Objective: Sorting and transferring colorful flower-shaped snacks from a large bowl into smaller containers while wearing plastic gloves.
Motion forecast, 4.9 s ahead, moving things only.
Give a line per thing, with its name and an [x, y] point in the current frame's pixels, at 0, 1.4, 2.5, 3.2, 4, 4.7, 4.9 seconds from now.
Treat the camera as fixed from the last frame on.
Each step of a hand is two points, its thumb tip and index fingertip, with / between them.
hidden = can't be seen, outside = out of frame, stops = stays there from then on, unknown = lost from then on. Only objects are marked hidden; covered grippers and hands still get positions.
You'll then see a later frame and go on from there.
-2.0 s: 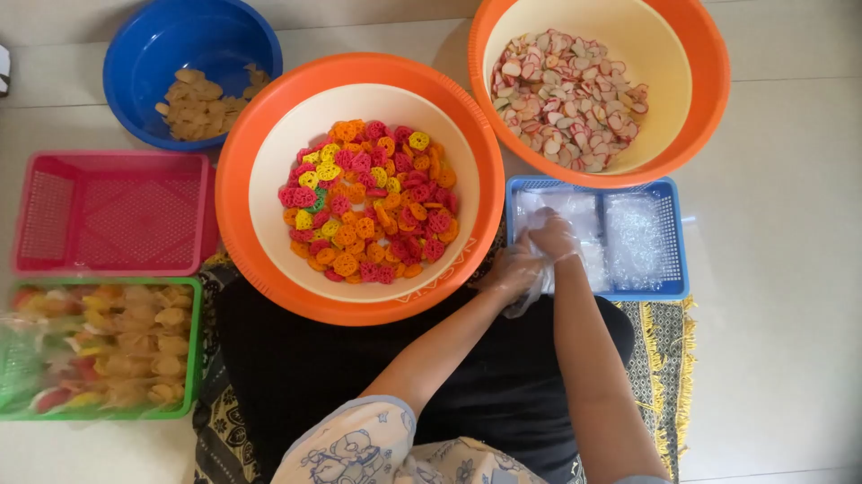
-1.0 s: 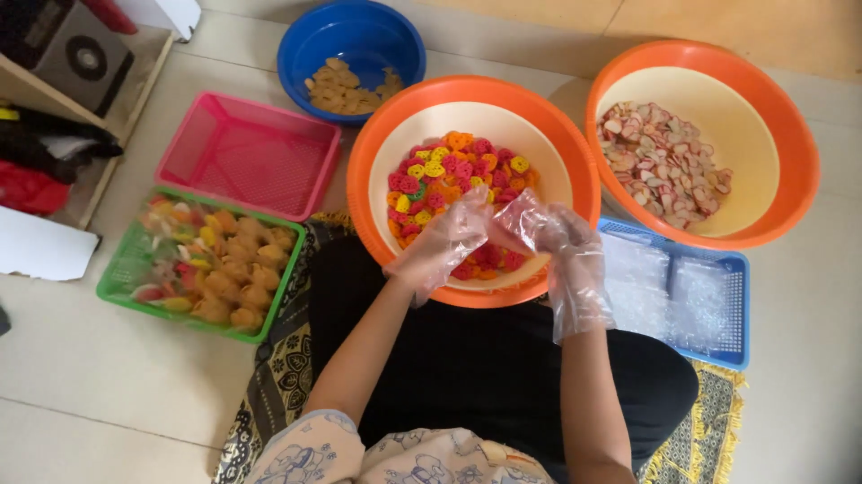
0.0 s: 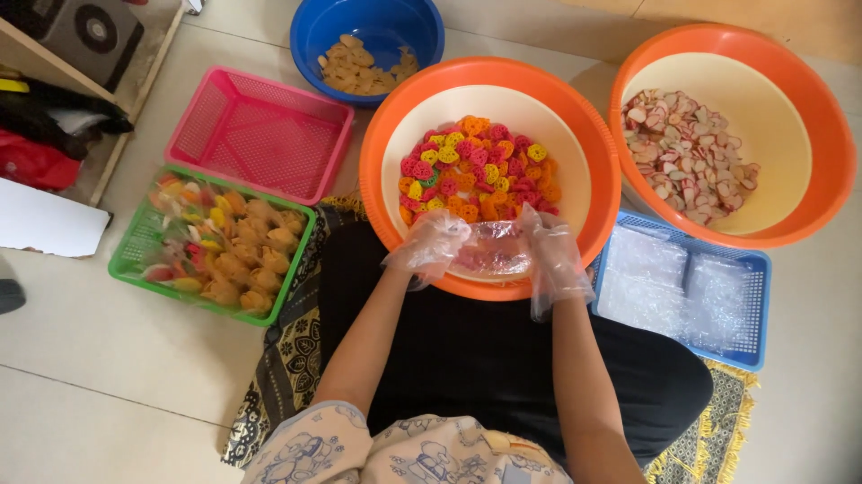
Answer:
clear plastic bag: [493, 247] [490, 197] [466, 205] [488, 200] [477, 213] [463, 216] [457, 200]
left hand: [455, 222]/[438, 224] [466, 216]/[459, 209] [456, 210]/[458, 220] [490, 229]/[487, 211] [475, 212]/[473, 219] [457, 216]/[460, 209] [479, 221]/[481, 217]
right hand: [526, 201]/[525, 209] [494, 224]/[495, 233] [477, 230]/[476, 231] [500, 227]/[498, 239] [466, 241]/[471, 237] [454, 259]/[458, 240] [461, 258]/[470, 250]

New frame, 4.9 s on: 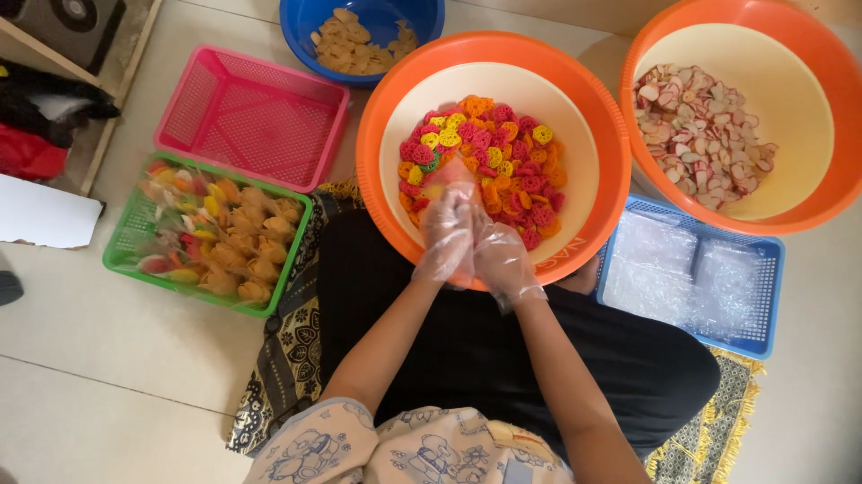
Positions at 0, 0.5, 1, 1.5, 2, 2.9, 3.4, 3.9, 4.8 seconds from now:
clear plastic bag: [455, 186] [473, 182] [457, 210] [453, 209] [455, 211] [445, 213] [445, 215] stops
left hand: [478, 207]/[480, 203] [487, 204]/[488, 197] [435, 178]/[400, 180] [426, 180]/[421, 167] [432, 178]/[425, 167] [389, 171]/[409, 165] [389, 170]/[415, 155] stops
right hand: [459, 246]/[468, 238] [466, 212]/[468, 192] [476, 214]/[469, 196] [462, 243]/[452, 215] [452, 249]/[445, 216] [531, 201]/[519, 197] [528, 201]/[525, 208] [502, 220]/[519, 226] [498, 235]/[515, 233]

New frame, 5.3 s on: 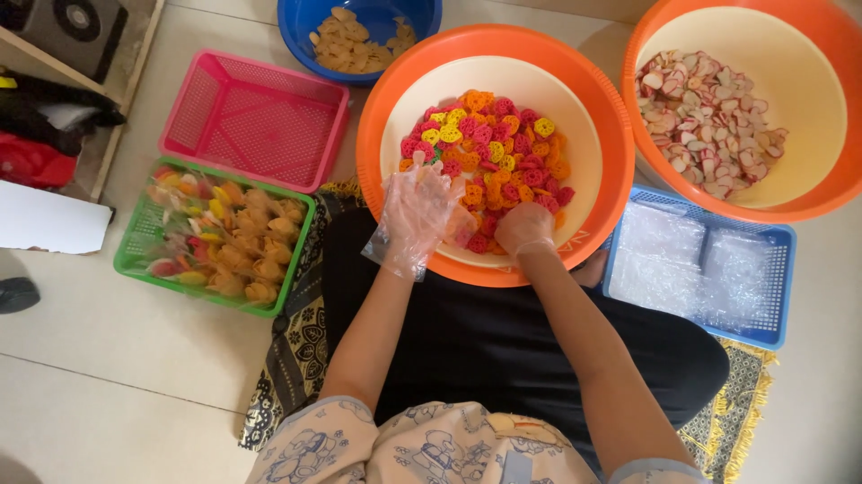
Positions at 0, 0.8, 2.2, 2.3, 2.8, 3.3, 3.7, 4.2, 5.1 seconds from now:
clear plastic bag: [448, 218] [449, 217] [441, 200] [441, 201] [442, 207] [451, 211] stops
yellow flower-shaped snack: hidden hidden [475, 204] [470, 207] [431, 193] stops
pink flower-shaped snack: hidden hidden [457, 206] [454, 209] [412, 187] stops
left hand: [395, 170]/[417, 154] [390, 171]/[410, 167] [393, 171]/[410, 184] [394, 172]/[411, 182] [383, 176]/[401, 179] [387, 172]/[411, 171] stops
right hand: [502, 221]/[518, 219] [489, 241]/[504, 244] [465, 215]/[474, 207] [463, 218]/[469, 214] [503, 212]/[502, 209] [485, 207]/[485, 209] [469, 211]/[483, 202] [454, 223]/[463, 221] [456, 199]/[480, 178]

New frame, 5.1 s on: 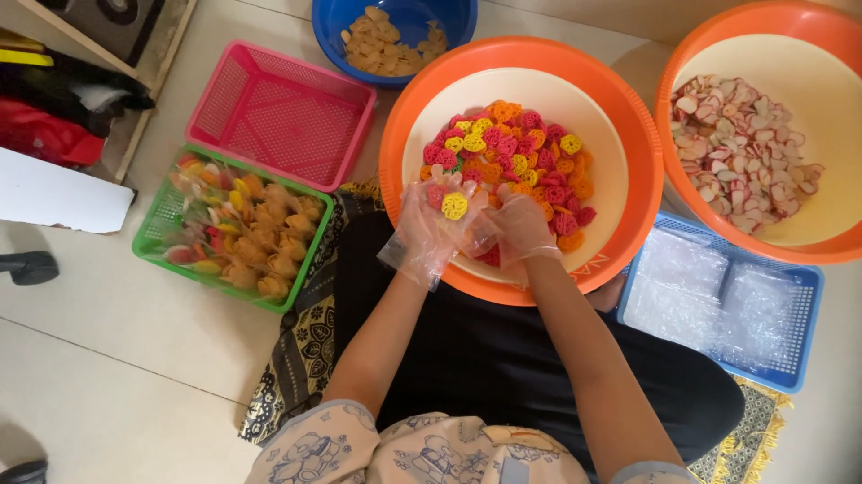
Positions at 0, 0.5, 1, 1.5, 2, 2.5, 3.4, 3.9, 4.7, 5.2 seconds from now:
clear plastic bag: [469, 226] [468, 227] [468, 221] [466, 219] [454, 213] [465, 211] [482, 208] [480, 196] [483, 202] [485, 214]
yellow flower-shaped snack: [454, 206] [454, 207] [449, 204] [450, 203] [437, 197] [440, 200] hidden hidden hidden [467, 217]
orange flower-shaped snacks: hidden hidden [528, 226] [490, 224] [441, 211] [454, 215] [472, 217] [474, 208] [474, 214] [474, 229]
left hand: [410, 180]/[432, 182] [409, 181]/[432, 182] [404, 186]/[427, 188] [399, 188]/[423, 186] [400, 187]/[421, 182] [407, 180]/[425, 170] [455, 185]/[467, 182] [440, 179]/[486, 181] [458, 186]/[476, 182] [457, 194]/[464, 191]
right hand: [475, 213]/[500, 193] [471, 225]/[491, 211] [532, 230]/[529, 235] [492, 231]/[489, 241] [459, 233]/[457, 240] [488, 209]/[490, 205] [511, 226]/[506, 211] [517, 195]/[514, 196] [519, 195]/[515, 194] [499, 198]/[497, 187]

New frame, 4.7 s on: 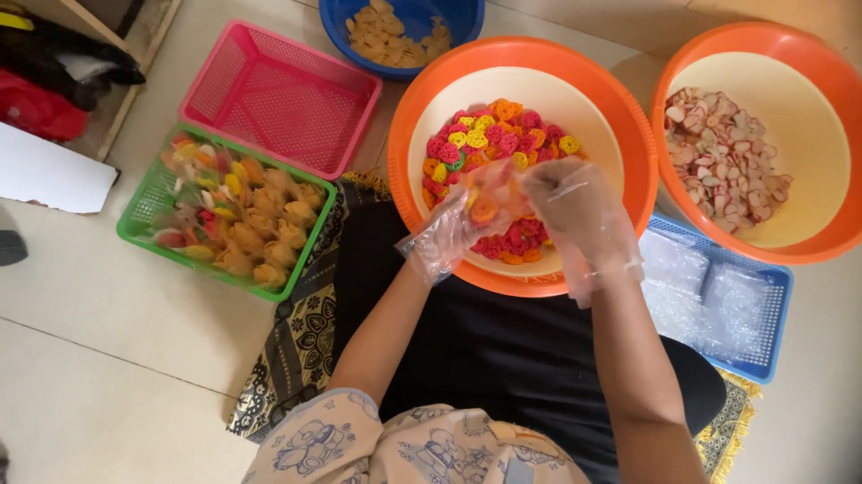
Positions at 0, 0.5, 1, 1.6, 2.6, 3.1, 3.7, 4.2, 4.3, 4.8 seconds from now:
clear plastic bag: [494, 195] [496, 207] [496, 209] [485, 209] [458, 186] [437, 182] [439, 186] [446, 185] [449, 183] [475, 188]
yellow flower-shaped snack: hidden [474, 210] [480, 209] [471, 206] [425, 187] [417, 186] [420, 187] [421, 189] [423, 189] [439, 191]
orange flower-shaped snacks: [482, 207] [481, 222] [488, 221] [478, 218] [434, 201] [424, 196] [428, 199] [430, 201] [431, 201] [446, 202]
green flower-shaped snack: [454, 160] [454, 160] [454, 160] [454, 160] hidden hidden hidden hidden hidden [541, 214]
left hand: [468, 179]/[485, 176] [466, 187]/[473, 185] [485, 234]/[484, 194] [488, 237]/[474, 193] [409, 172]/[430, 173] [401, 167]/[428, 167] [402, 168]/[437, 164] [403, 164]/[438, 169] [404, 164]/[437, 168] [428, 165]/[450, 168]
right hand: [534, 188]/[527, 188] [515, 190]/[513, 180] [498, 190]/[513, 206] [509, 188]/[518, 208] [522, 147]/[525, 143] [433, 166]/[445, 146] [442, 158]/[441, 159] [449, 178]/[447, 168] [464, 181]/[467, 172] [561, 218]/[553, 209]

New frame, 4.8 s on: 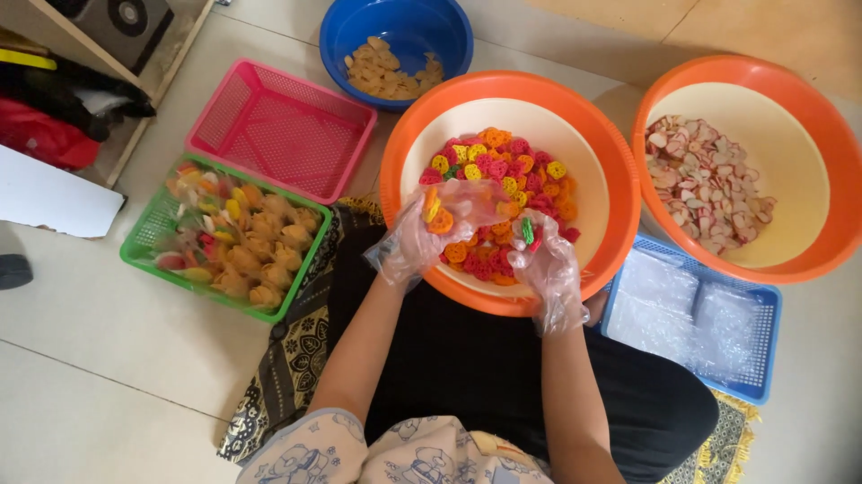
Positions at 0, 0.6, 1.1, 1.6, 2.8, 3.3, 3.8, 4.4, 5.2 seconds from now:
clear plastic bag: [466, 207] [471, 214] [456, 208] [463, 212] [445, 222] [447, 214] [458, 221] [468, 221] [469, 223]
yellow flower-shaped snack: [432, 210] [434, 214] [431, 213] hidden [424, 225] [425, 227] [427, 228] stops
green flower-shaped snack: [528, 230] [514, 211] [464, 201] [460, 211] hidden hidden [450, 219] stops
pink flower-shaped snack: [535, 242] [528, 220] [474, 203] [445, 215] [440, 231] [442, 231] [444, 232] [447, 236] [450, 239]
left hand: [421, 186]/[443, 188] [432, 188]/[457, 186] [426, 197]/[449, 192] [437, 210]/[448, 209] [422, 200]/[437, 209] [410, 203]/[429, 197] [417, 201]/[443, 194] stops
right hand: [547, 234]/[540, 226] [525, 211]/[524, 202] [473, 202]/[475, 195] [488, 205]/[485, 206] [446, 226]/[443, 229] [445, 220]/[440, 221] [471, 223]/[464, 220] [503, 237]/[511, 233] [490, 269]/[502, 265]

